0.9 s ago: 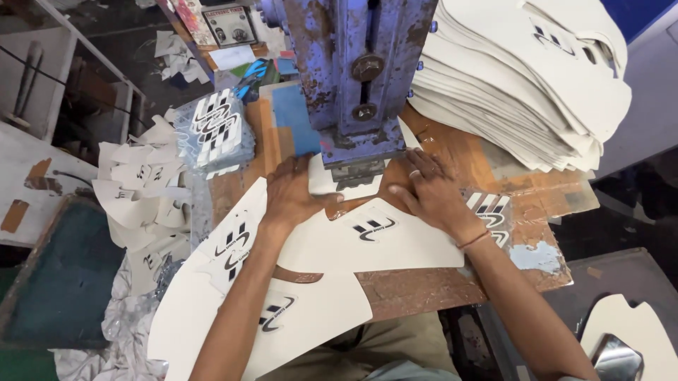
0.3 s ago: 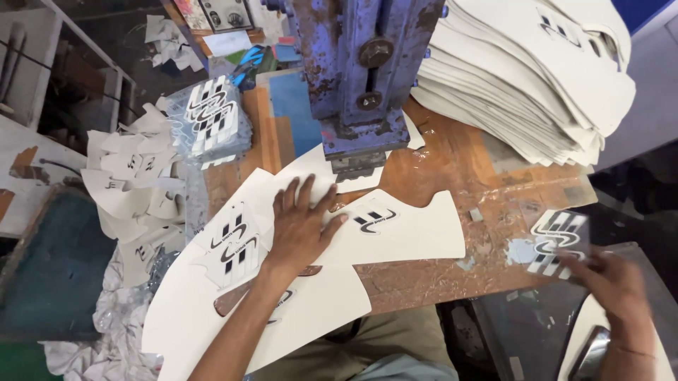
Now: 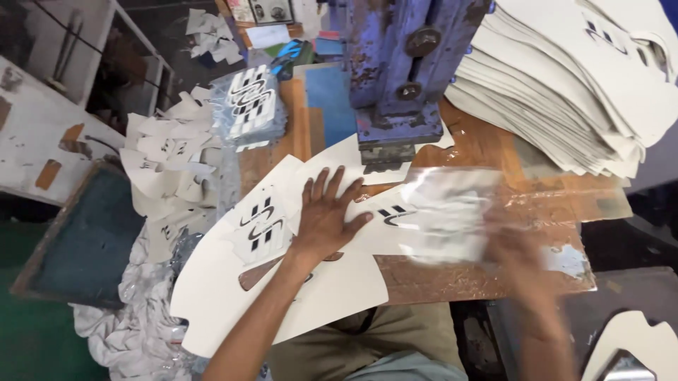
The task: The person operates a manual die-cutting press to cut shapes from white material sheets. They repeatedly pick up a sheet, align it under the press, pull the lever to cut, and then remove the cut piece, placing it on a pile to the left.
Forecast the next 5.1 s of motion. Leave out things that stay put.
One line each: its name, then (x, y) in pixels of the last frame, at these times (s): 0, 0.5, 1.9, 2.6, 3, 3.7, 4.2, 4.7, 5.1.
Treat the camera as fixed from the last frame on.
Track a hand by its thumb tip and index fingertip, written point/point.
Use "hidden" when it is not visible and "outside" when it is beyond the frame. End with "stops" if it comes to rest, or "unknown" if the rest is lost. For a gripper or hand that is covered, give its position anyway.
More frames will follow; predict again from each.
white shoe upper sheet with black logo: (263, 268) (263, 268) (263, 268) (295, 301) (312, 271) (288, 278) (185, 276) hidden hidden
white shoe upper sheet with black logo: (373, 210) (371, 206) (371, 206) (371, 206) (371, 206) (371, 206) (371, 206) (375, 207) (339, 246)
clear logo transfer film: (450, 215) (385, 172) (386, 174) (386, 174) (386, 174) (386, 174) (386, 174) (386, 174) (332, 182)
clear logo transfer film: (260, 224) (260, 224) (260, 224) (293, 254) (311, 226) (378, 280) (501, 220) (521, 222) (550, 224)
left hand: (370, 216)/(360, 181) (370, 210)/(347, 168) (353, 207)/(341, 170) (266, 253)/(248, 238) (303, 207)/(290, 197) (362, 281)/(363, 259) (127, 295)/(121, 286) (348, 148)/(325, 124) (310, 194)/(289, 183)
right hand: (481, 245)/(474, 234) (407, 164)/(411, 149) (418, 175)/(420, 164) (362, 256)/(360, 241) (336, 212)/(324, 187) (412, 290)/(406, 273) (533, 217)/(536, 199) (490, 225)/(496, 216) (599, 118)/(614, 106)

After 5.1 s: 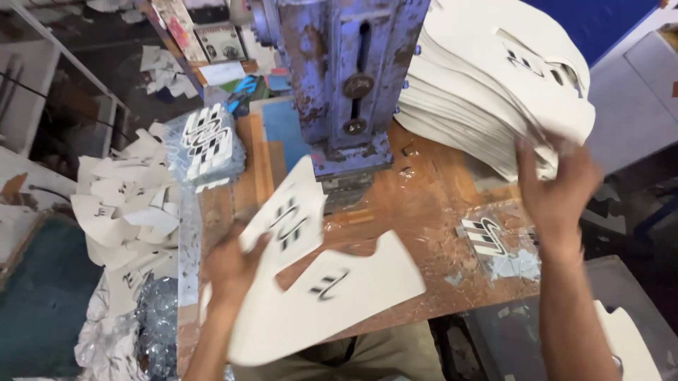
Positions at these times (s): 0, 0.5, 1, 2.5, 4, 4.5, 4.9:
white shoe upper sheet with black logo: (297, 286) (245, 306) (212, 323) stops
white shoe upper sheet with black logo: (524, 66) (534, 39) (352, 265) (340, 235) (330, 231) (336, 235) (336, 235)
clear logo transfer film: (288, 220) (226, 274) (216, 271) stops
clear logo transfer film: (492, 241) (492, 241) (492, 241) (477, 272) (344, 188) (346, 205) (345, 206)
left hand: (269, 234)/(247, 225) (242, 282)/(203, 256) (313, 250)/(303, 211) (340, 251)/(321, 212) (339, 248)/(310, 211) stops
right hand: (512, 142)/(522, 131) (558, 124)/(561, 110) (391, 338)/(385, 319) (499, 273)/(494, 252) (370, 189)/(369, 182) (372, 195)/(370, 191) (373, 197)/(371, 185)

